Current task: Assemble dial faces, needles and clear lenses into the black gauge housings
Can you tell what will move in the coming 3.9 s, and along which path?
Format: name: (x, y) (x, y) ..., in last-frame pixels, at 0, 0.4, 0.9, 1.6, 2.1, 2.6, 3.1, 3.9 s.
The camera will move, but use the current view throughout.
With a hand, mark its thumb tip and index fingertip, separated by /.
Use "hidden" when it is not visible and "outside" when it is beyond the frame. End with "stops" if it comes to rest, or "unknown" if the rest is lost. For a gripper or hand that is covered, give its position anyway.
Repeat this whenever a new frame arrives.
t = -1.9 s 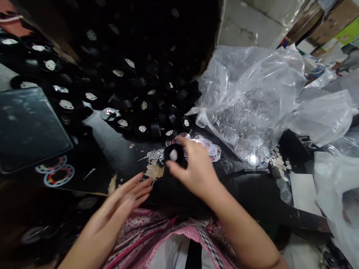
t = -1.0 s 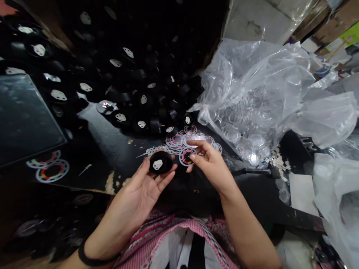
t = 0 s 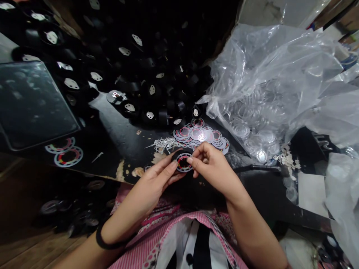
black round gauge housing: (182, 161) (184, 161) (176, 167) (149, 151) (159, 154) (176, 154) (177, 157) (174, 163)
red and white printed dial face: (184, 162) (186, 162) (177, 171) (149, 151) (159, 155) (176, 155) (178, 160) (174, 165)
thin white gauge needle: hidden hidden hidden hidden hidden (177, 158) (179, 162) (175, 167)
left hand: (179, 159)/(183, 152) (181, 159)/(186, 155) (179, 172)/(179, 160) (150, 149)/(155, 146) (156, 153)/(162, 147) (177, 157)/(177, 146) (180, 160)/(179, 150) (174, 162)/(174, 153)
right hand: (187, 158)/(194, 159) (187, 159)/(194, 160) (181, 165)/(184, 161) (170, 154)/(172, 158) (177, 158)/(180, 159) (181, 158)/(181, 163) (182, 160)/(183, 167) (184, 171)/(198, 185)

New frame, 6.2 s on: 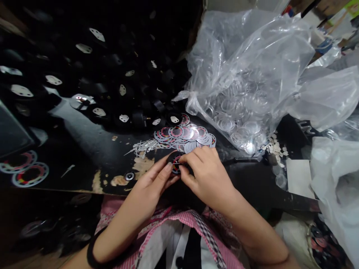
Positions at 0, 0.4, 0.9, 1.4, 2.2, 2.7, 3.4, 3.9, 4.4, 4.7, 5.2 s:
black round gauge housing: (177, 164) (173, 165) (169, 167) (168, 154) (163, 165) (153, 168) hidden hidden hidden hidden hidden
black round gauge housing: (174, 119) (174, 119) (174, 119) (174, 119) (174, 119) (174, 119) (141, 161) (128, 157) (136, 155) (152, 161) (150, 166)
red and white printed dial face: (177, 164) (173, 165) (169, 167) (168, 152) (162, 168) (153, 172) hidden hidden hidden hidden hidden
red and white printed dial face: hidden hidden hidden hidden hidden hidden hidden (168, 143) (167, 153) (159, 162) (157, 168)
thin white gauge needle: (176, 164) (172, 165) (167, 165) hidden hidden hidden hidden hidden hidden hidden hidden
clear round lens: hidden hidden (212, 110) (167, 151) (162, 169) (153, 172) hidden hidden hidden hidden hidden
left hand: (171, 163)/(175, 153) (171, 162)/(175, 156) (172, 162)/(172, 162) (159, 149)/(168, 150) (171, 163)/(172, 151) (157, 177)/(157, 162) (141, 159)/(144, 149) (118, 150)/(136, 145) (130, 153)/(143, 146) (153, 161)/(158, 151) (160, 167)/(162, 156)
right hand: (179, 165)/(180, 165) (178, 161)/(179, 164) (211, 112)/(211, 107) (170, 161)/(168, 155) (171, 135)/(169, 154) (159, 137)/(160, 153) (142, 169)/(150, 149) (171, 141)/(166, 136) (171, 150)/(169, 148) (163, 155)/(165, 154) (162, 163)/(170, 159)

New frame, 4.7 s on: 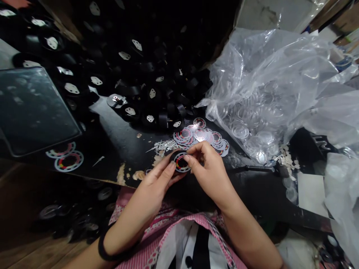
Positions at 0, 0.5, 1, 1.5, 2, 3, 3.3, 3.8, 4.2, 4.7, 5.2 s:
black round gauge housing: (179, 161) (177, 165) (145, 165) (156, 154) (177, 157) (177, 165) (181, 163) (200, 169) (200, 168) (199, 170) (198, 162)
red and white printed dial face: (182, 162) (178, 167) (145, 165) (155, 155) (177, 157) (180, 166) (182, 163) (200, 169) (200, 168) (200, 169) (199, 162)
thin white gauge needle: hidden hidden hidden hidden (177, 159) (179, 168) (183, 163) (200, 169) (200, 168) (199, 169) (199, 161)
slim black and metal hand tool: (260, 168) (260, 168) (260, 168) (260, 168) (260, 168) (260, 168) (260, 167) (241, 170) (221, 173) (253, 162) (261, 167)
left hand: (177, 161)/(179, 151) (182, 167)/(182, 157) (146, 164)/(146, 159) (155, 154)/(161, 148) (177, 155)/(175, 146) (181, 167)/(179, 157) (180, 159)/(186, 159) (196, 165)/(202, 165) (197, 165)/(201, 165) (196, 166)/(200, 166) (196, 158)/(197, 156)
right hand: (185, 156)/(187, 155) (183, 163)/(190, 160) (170, 148)/(170, 147) (172, 156)/(172, 156) (181, 159)/(183, 163) (179, 167)/(188, 178) (279, 160)/(271, 156) (214, 162)/(208, 172) (205, 169)/(206, 182) (265, 159)/(261, 160) (213, 166)/(206, 163)

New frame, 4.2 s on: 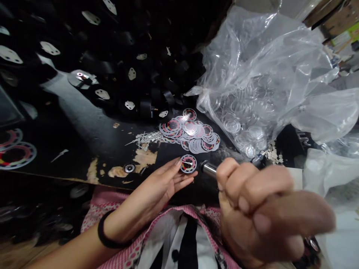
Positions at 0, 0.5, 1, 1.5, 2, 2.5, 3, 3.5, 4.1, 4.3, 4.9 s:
black round gauge housing: (188, 164) (188, 166) (187, 158) (178, 157) (173, 160) (176, 152) (176, 162) (177, 165) (107, 199) (110, 195) (143, 171)
red and white printed dial face: (188, 164) (188, 165) (187, 158) (178, 158) (173, 160) (176, 151) (176, 164) (144, 181) (108, 200) (114, 196) (140, 178)
thin white gauge needle: (188, 164) (187, 165) (187, 157) (181, 159) (173, 160) hidden hidden hidden hidden hidden hidden
clear round lens: hidden hidden hidden hidden (220, 111) (177, 150) (176, 165) (144, 181) (108, 200) (114, 196) (140, 179)
slim black and metal hand tool: (211, 170) (244, 158) (250, 163) stops
left hand: (185, 161)/(189, 161) (184, 162)/(189, 162) (184, 154)/(185, 151) (181, 154)/(181, 150) (177, 155)/(176, 155) (169, 144)/(179, 145) (185, 166)/(185, 149) (186, 170)/(186, 156) (107, 200)/(110, 183) (104, 205)/(101, 179) (120, 154)/(139, 161)
right hand: (194, 167)/(193, 180) (255, 156)/(252, 157) (202, 163)/(195, 160) (182, 156)/(182, 160) (216, 106)/(219, 107) (185, 147)/(175, 138) (177, 139)/(181, 157) (176, 144)/(184, 158) (170, 121)/(172, 124) (146, 131)/(147, 126) (145, 181)/(149, 170)

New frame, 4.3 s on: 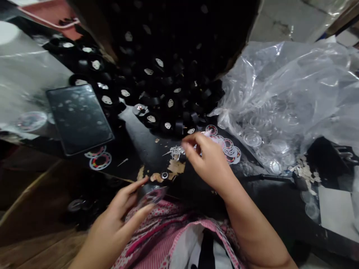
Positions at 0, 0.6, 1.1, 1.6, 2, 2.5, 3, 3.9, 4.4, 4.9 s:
black round gauge housing: (151, 196) (179, 176) (173, 190) hidden hidden hidden hidden hidden hidden hidden
black round gauge housing: (168, 126) (168, 126) (168, 126) (168, 126) (164, 128) (185, 162) (182, 160) (195, 160) (198, 166) (159, 171)
red and white printed dial face: (154, 197) (177, 182) hidden hidden hidden hidden hidden hidden hidden hidden
red and white printed dial face: hidden hidden hidden hidden hidden hidden (212, 144) (199, 161) (199, 169) (159, 171)
clear round lens: (154, 197) (177, 183) hidden hidden hidden hidden hidden hidden hidden hidden
left hand: (149, 203)/(145, 182) (165, 162)/(175, 168) (166, 167)/(173, 183) (130, 176)/(135, 169) (172, 130)/(167, 117) (183, 165)/(184, 154) (174, 154)/(183, 152) (191, 157)/(195, 152) (198, 167)/(200, 158) (162, 168)/(161, 164)
right hand: (181, 145)/(180, 141) (180, 185)/(183, 176) (163, 196)/(177, 199) (162, 186)/(170, 191) (179, 182)/(181, 191) (192, 161)/(193, 163) (213, 143)/(211, 139) (205, 157)/(198, 153) (200, 163)/(205, 161) (183, 156)/(184, 159)

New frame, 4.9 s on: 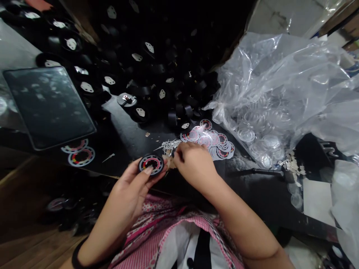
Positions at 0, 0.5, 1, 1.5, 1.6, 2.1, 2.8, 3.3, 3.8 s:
black round gauge housing: (151, 165) (154, 151) (176, 153) (178, 157) (178, 158) (177, 163) (202, 168) stops
red and white printed dial face: (151, 165) (154, 152) (176, 154) (179, 159) (179, 161) (190, 164) (202, 168) stops
thin white gauge needle: hidden hidden (177, 157) (179, 161) (180, 163) (191, 165) (202, 168) stops
slim black and metal hand tool: (268, 173) (268, 173) (268, 173) (268, 173) (268, 173) (268, 173) (243, 168) hidden hidden
left hand: (155, 163)/(154, 158) (154, 150)/(157, 145) (177, 153)/(175, 146) (180, 162)/(177, 154) (180, 163)/(177, 154) (177, 171)/(176, 160) (195, 164)/(203, 166) (200, 165)/(202, 165) (201, 166)/(203, 164)
right hand: (177, 150)/(178, 153) (170, 151)/(173, 152) (182, 157)/(181, 161) (185, 161)/(185, 168) (185, 162)/(186, 169) (181, 169)/(184, 179) (255, 162)/(252, 161) (215, 169)/(207, 182) (220, 168)/(212, 178)

